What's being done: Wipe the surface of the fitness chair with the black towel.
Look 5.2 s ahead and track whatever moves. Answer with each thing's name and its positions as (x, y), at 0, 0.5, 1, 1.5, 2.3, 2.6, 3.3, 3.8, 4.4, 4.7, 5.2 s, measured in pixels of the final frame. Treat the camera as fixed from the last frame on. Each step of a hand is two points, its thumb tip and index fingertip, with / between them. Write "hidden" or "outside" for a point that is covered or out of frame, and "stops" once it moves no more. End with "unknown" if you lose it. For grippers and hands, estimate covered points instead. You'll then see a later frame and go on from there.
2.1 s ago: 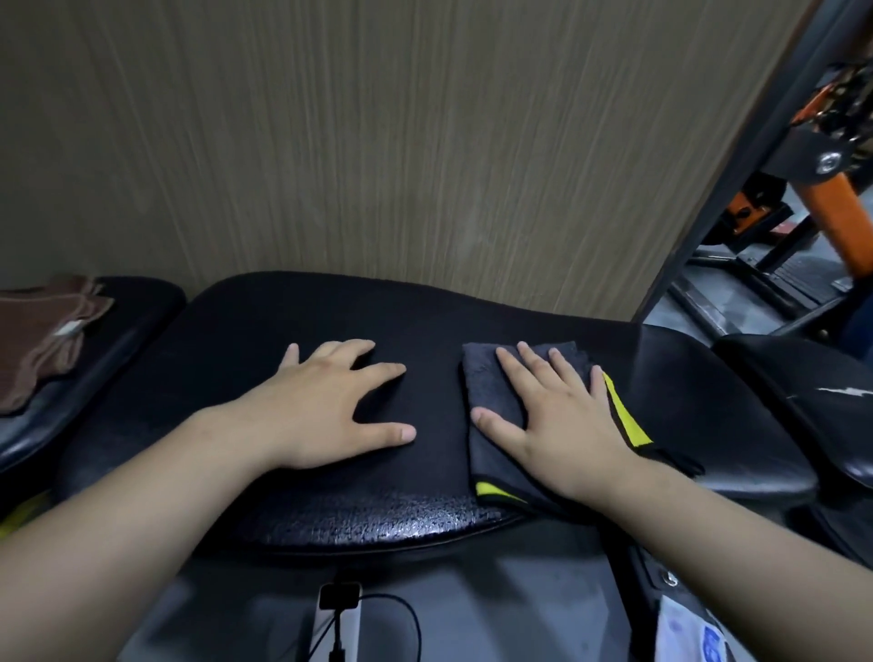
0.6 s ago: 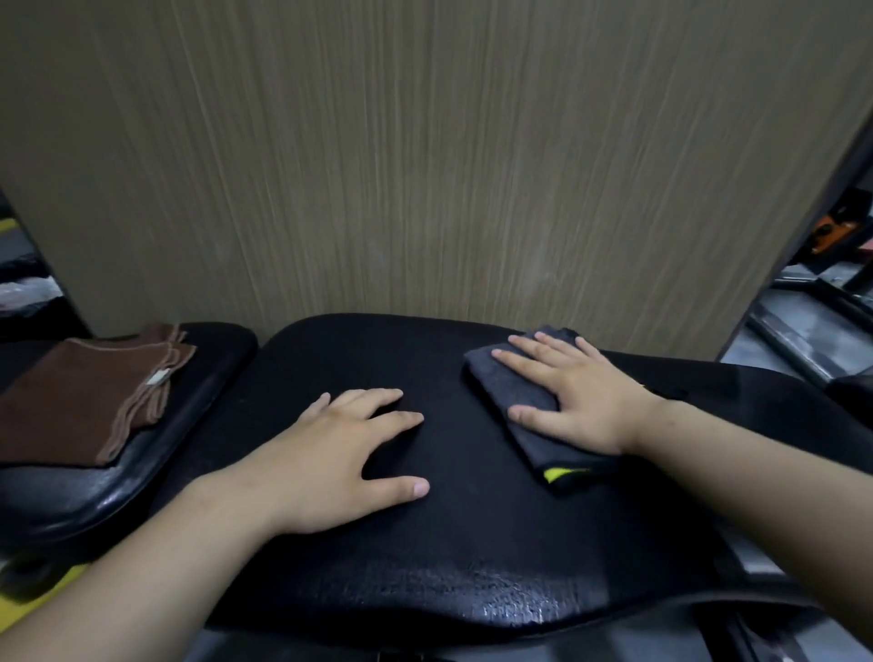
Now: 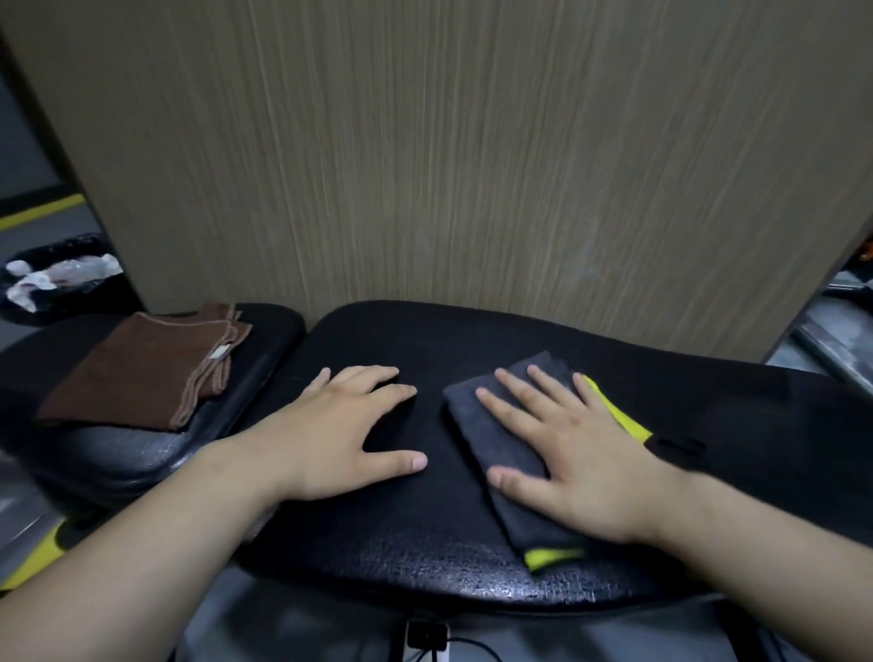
black towel with yellow trim: (543, 456) (510, 420) (492, 368) (387, 469) (328, 474) (289, 456) (340, 322) (392, 326) (489, 334) (614, 364) (784, 392)
left hand: (423, 458)/(416, 384) (380, 452)/(377, 378) (335, 412)/(340, 359) (275, 385)/(306, 349) (203, 383)/(254, 335) (203, 370)/(231, 301) (309, 354)/(310, 342) (351, 364)/(346, 341) (433, 381)/(426, 349) (526, 388)/(514, 353) (681, 433)/(653, 388)
right hand: (491, 472)/(479, 384) (469, 428)/(453, 358) (437, 369)/(451, 317) (330, 516)/(330, 401) (259, 545)/(268, 427) (180, 472)/(228, 372) (292, 311)/(310, 295) (357, 311)/(369, 283) (458, 319)/(461, 290) (586, 343)/(580, 315) (753, 368)/(736, 353)

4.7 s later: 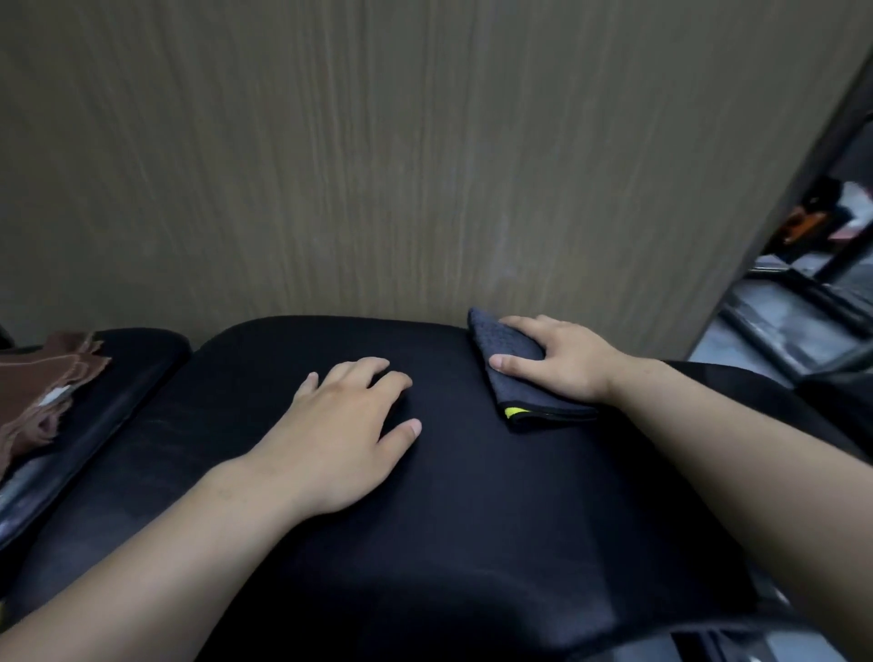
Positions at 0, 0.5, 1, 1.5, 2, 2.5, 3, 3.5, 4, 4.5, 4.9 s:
black towel with yellow trim: (529, 373) (701, 390) (768, 410) (839, 471) outside outside (586, 577) (345, 612) (167, 570) (165, 450) (222, 367)
brown towel: (30, 393) (30, 393) (30, 393) (30, 393) (30, 393) (30, 393) (30, 393) (30, 393) (30, 393) (30, 393) (25, 418)
left hand: (419, 414)/(413, 371) (587, 451)/(563, 400) (596, 457)/(568, 406) (597, 460)/(563, 407) (581, 463)/(559, 408) (486, 477)/(490, 423) (282, 482)/(293, 426) (55, 466)/(85, 417) outside outside outside
right hand: (494, 354)/(496, 320) (668, 368)/(655, 350) (727, 379)/(748, 349) (796, 441)/(823, 392) outside (845, 653)/(856, 537) (576, 653)/(583, 523) outside/(302, 583) outside/(134, 572) (62, 455)/(148, 368) (145, 363)/(209, 310)

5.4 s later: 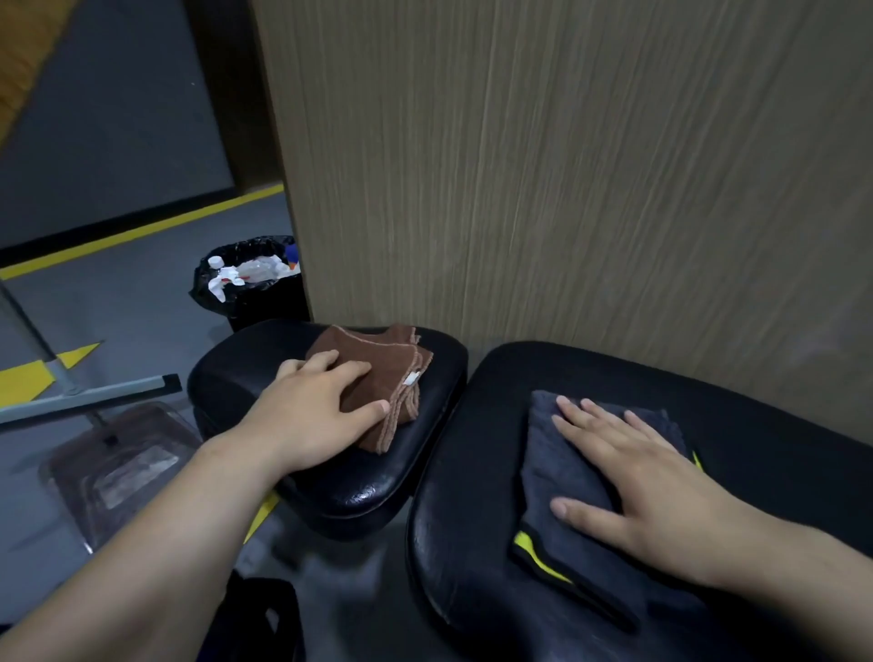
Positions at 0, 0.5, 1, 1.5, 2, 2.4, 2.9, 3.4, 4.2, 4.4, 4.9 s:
black towel with yellow trim: (607, 498) (713, 568) (729, 559) (709, 535) (512, 353) (379, 395) (303, 405) (255, 348) (366, 429) (381, 408) (403, 348)
brown towel: (366, 382) (453, 405) (561, 433) (559, 436) (522, 410) stops
left hand: (388, 400)/(371, 359) (489, 438)/(460, 382) (566, 484)/(573, 437) (527, 451)/(528, 405) (366, 402)/(360, 365) (269, 380)/(284, 355) (203, 357)/(217, 341) (170, 361)/(175, 349) (276, 373)/(274, 346) (276, 375)/(274, 347) (300, 405)/(276, 343)
right hand: (562, 503)/(547, 402) (691, 585)/(623, 471) (689, 555)/(651, 453) (724, 520)/(698, 452) (519, 314)/(523, 281) (349, 387)/(365, 348) (236, 418)/(265, 348) (177, 360)/(218, 313) (298, 449)/(361, 421) (321, 409)/(374, 353) (371, 333)/(395, 308)

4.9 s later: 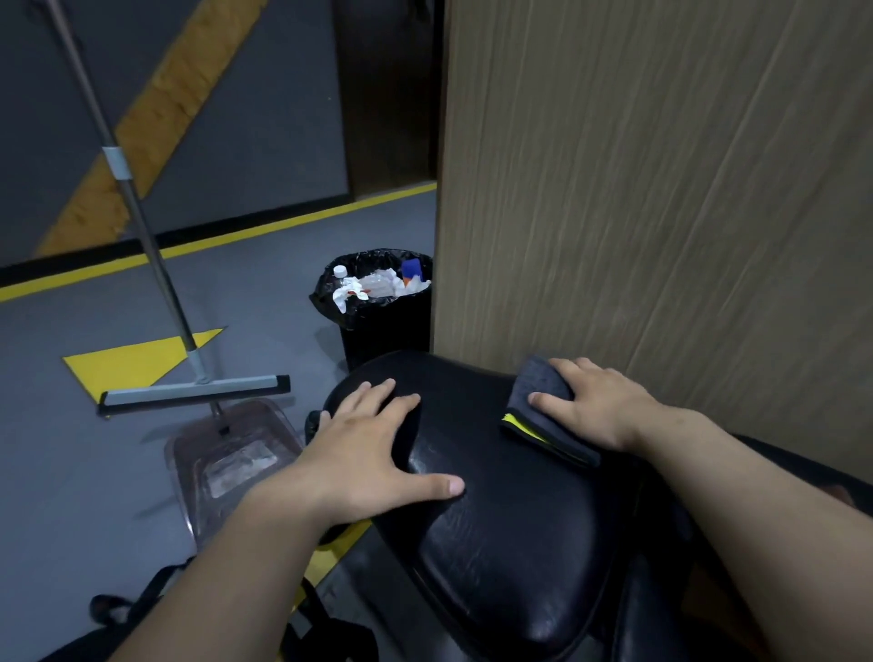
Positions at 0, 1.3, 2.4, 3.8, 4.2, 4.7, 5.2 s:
black towel with yellow trim: (557, 412) (370, 382) (423, 515) (465, 435) (500, 463) (532, 468) (532, 468)
brown towel: (818, 592) (818, 592) (818, 592) (818, 592) (818, 592) (818, 592) outside
left hand: (463, 484)/(420, 386) (329, 437)/(294, 373) (329, 418)/(354, 384) (404, 391)/(410, 378) (452, 410)/(457, 388) (482, 409)/(476, 383) (838, 618)/(818, 554)
right hand: (527, 390)/(546, 359) (337, 356)/(325, 377) (380, 594)/(363, 485) (432, 429)/(429, 376) (464, 450)/(469, 391) (722, 499)/(709, 408) outside

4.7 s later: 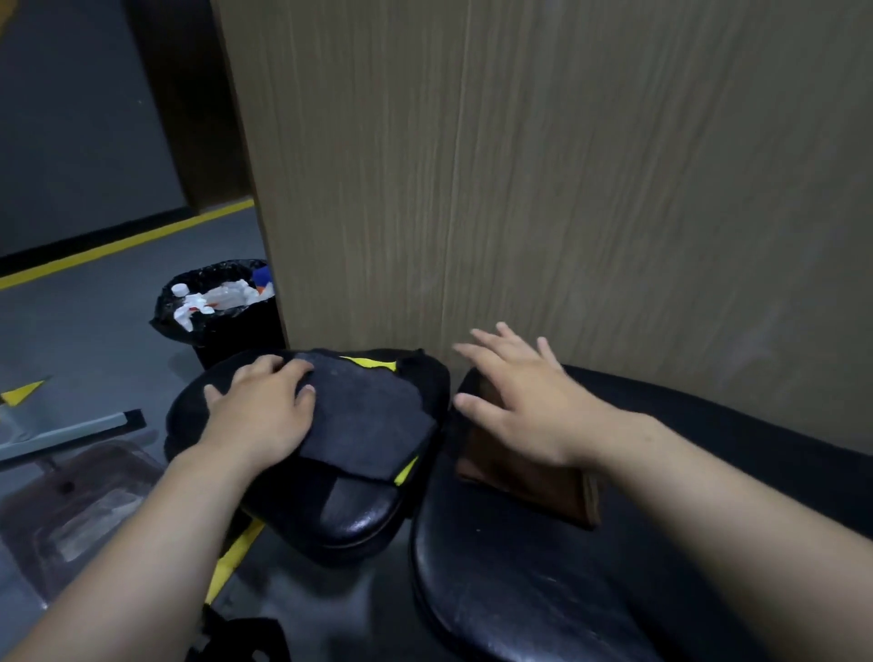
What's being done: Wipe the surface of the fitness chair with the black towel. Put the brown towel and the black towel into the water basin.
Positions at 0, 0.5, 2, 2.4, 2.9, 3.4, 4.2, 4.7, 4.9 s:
brown towel: (529, 464) (565, 463) outside outside hidden outside outside outside outside
left hand: (311, 380)/(308, 361) (538, 446)/(537, 415) (798, 555)/(811, 538) outside outside outside outside outside outside
right hand: (458, 391)/(455, 337) (604, 467)/(576, 428) outside outside unknown

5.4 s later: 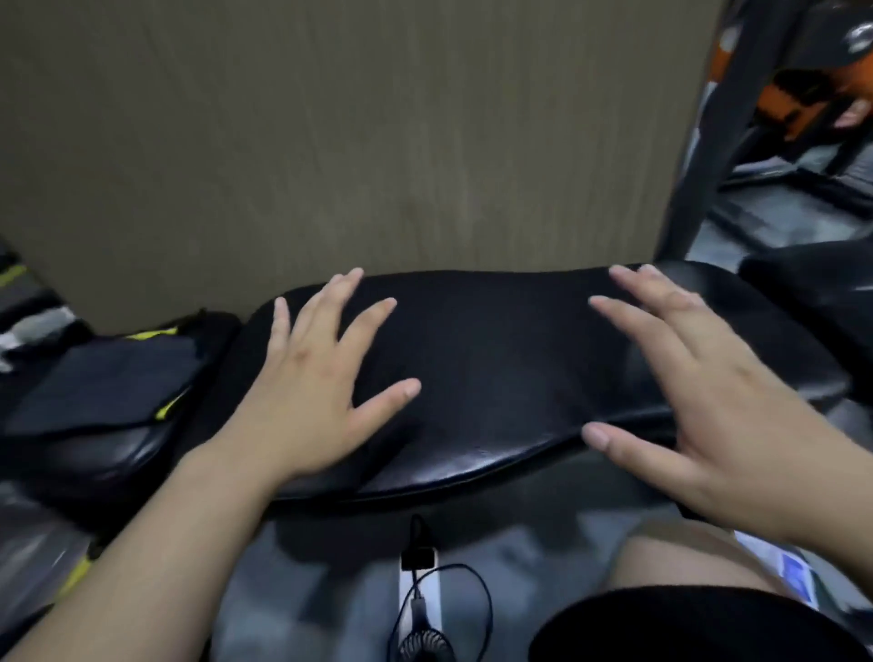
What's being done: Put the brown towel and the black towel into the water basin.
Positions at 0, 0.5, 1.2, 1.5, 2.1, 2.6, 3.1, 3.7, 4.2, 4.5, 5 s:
black towel with yellow trim: (106, 385) (106, 385) (163, 391) (164, 390) (171, 397) (240, 333) (420, 326) outside outside outside outside
left hand: (413, 384)/(391, 305) (173, 361)/(168, 309) (60, 370)/(60, 356) (59, 372)/(60, 340) (68, 374)/(54, 359) (141, 322)/(143, 292) (382, 268)/(406, 253) outside outside outside outside
right hand: (590, 424)/(594, 302) (216, 388)/(240, 299) (99, 373)/(140, 354) (94, 375)/(130, 342) (116, 381)/(134, 357) (191, 317)/(194, 258) (403, 295)/(402, 250) outside outside outside outside

